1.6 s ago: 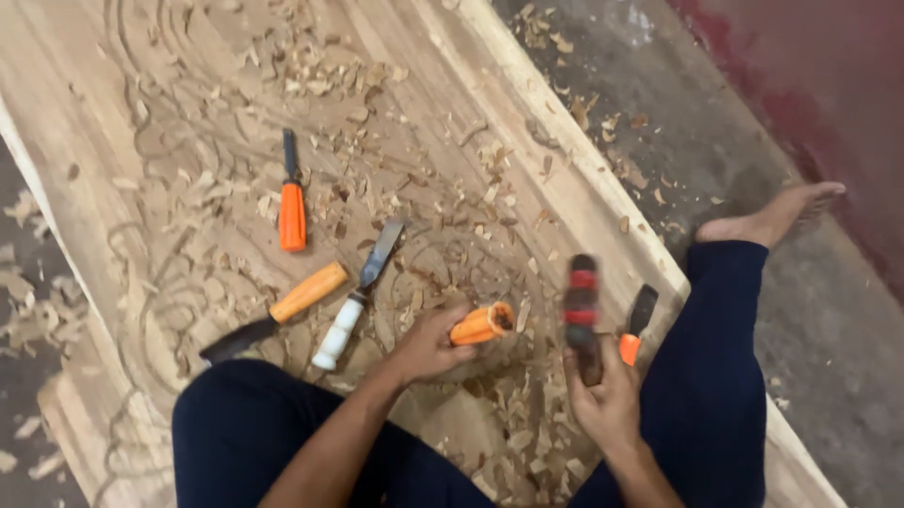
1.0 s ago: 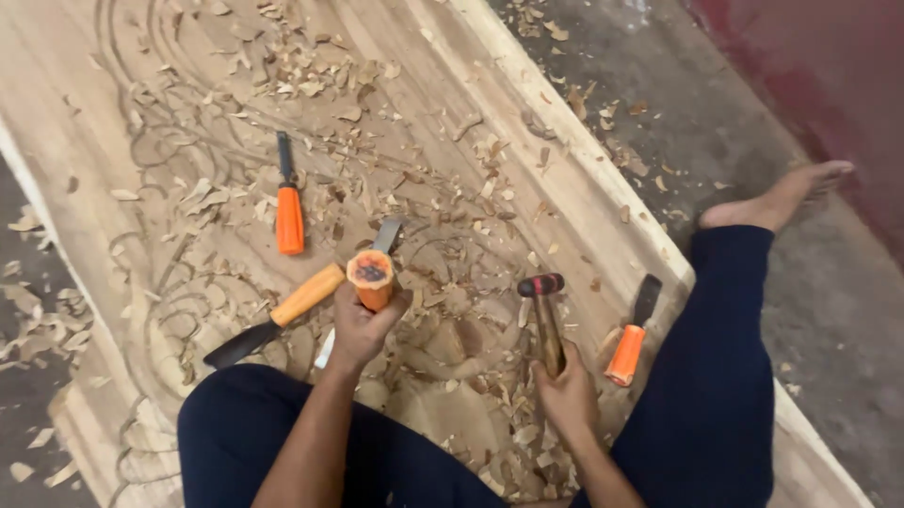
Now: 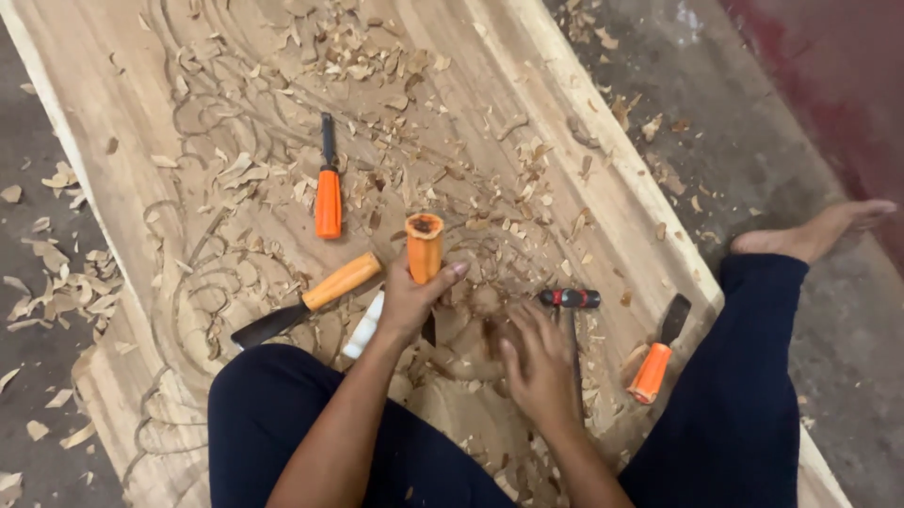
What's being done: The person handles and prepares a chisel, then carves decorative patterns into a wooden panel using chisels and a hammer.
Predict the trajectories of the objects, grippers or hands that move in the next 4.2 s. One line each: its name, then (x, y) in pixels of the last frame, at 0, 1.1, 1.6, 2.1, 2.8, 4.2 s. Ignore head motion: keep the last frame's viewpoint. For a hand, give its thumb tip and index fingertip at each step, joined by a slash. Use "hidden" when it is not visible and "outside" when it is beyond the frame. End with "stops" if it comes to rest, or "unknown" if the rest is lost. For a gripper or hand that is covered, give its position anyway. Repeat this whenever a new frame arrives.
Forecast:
wide chisel with worn orange handle: (425, 272) (418, 269) (420, 239) (465, 260) (404, 264) (424, 317)
red and black hammer with wooden handle: (571, 339) (588, 349) (782, 324) (648, 215) (569, 319) (792, 444)
left hand: (459, 268)/(443, 267) (455, 263)/(437, 272) (452, 230)/(443, 235) (488, 266)/(481, 248) (433, 254)/(423, 256) (455, 291)/(445, 299)
right hand: (503, 346)/(511, 313) (563, 358)/(578, 336) (865, 316)/(838, 326) (616, 249)/(621, 235) (547, 351)/(555, 346) (693, 417)/(728, 408)

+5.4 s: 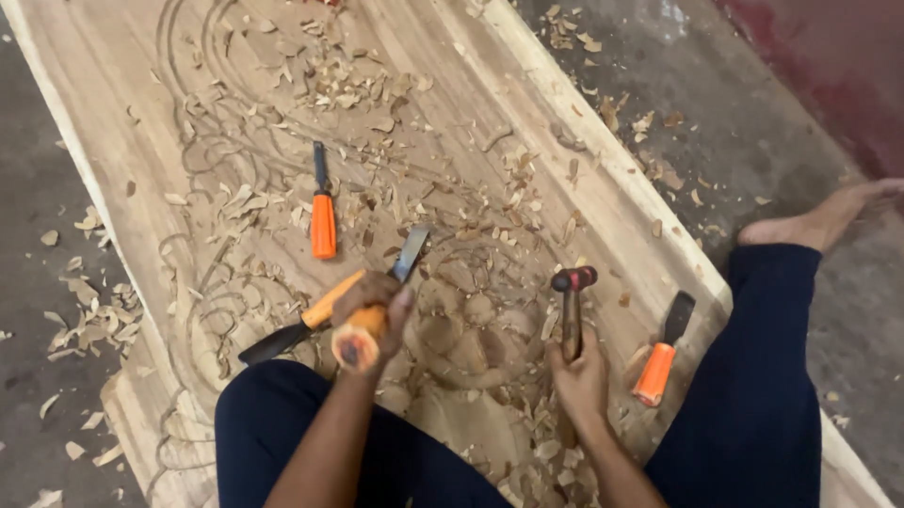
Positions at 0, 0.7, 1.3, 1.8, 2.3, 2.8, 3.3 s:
wide chisel with worn orange handle: (366, 327) (382, 319) (418, 334) (420, 342) (436, 355) (250, 276) (313, 256)
red and black hammer with wooden handle: (571, 322) (566, 329) (589, 328) (496, 393) (575, 316) (603, 294) (618, 298)
left hand: (411, 293)/(396, 307) (422, 300)/(406, 310) (441, 305)/(427, 317) (446, 314)/(433, 324) (466, 336)/(449, 343) (282, 268)/(269, 244) (318, 279)/(304, 263)
right hand: (551, 349)/(564, 343) (550, 347)/(568, 329) (561, 350)/(572, 321) (502, 413)/(500, 367) (558, 348)/(571, 327) (591, 324)/(609, 291) (558, 382)/(561, 353)

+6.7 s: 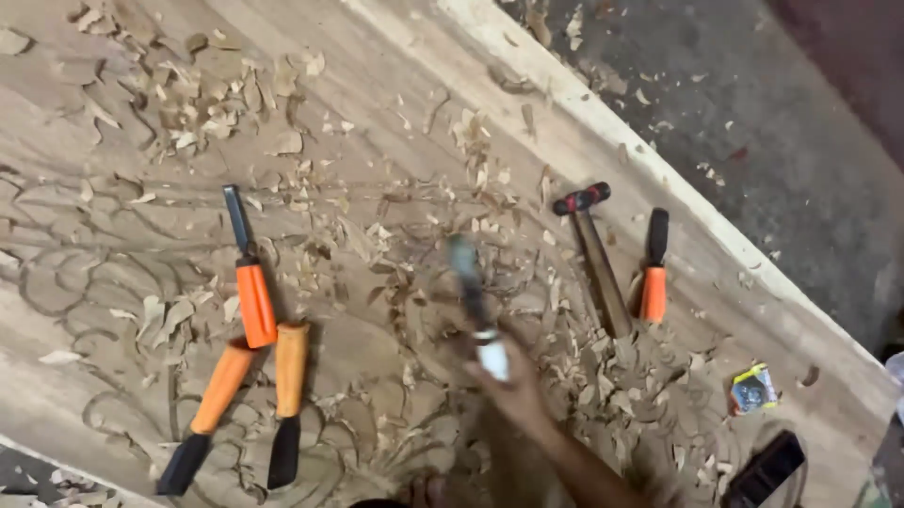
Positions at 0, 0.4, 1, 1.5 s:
white-handled chisel: (479, 317) (556, 377) (563, 426) (574, 413)
right hand: (469, 379)/(476, 357) (554, 423)/(550, 391) (595, 466)/(581, 436) (607, 442)/(589, 420)

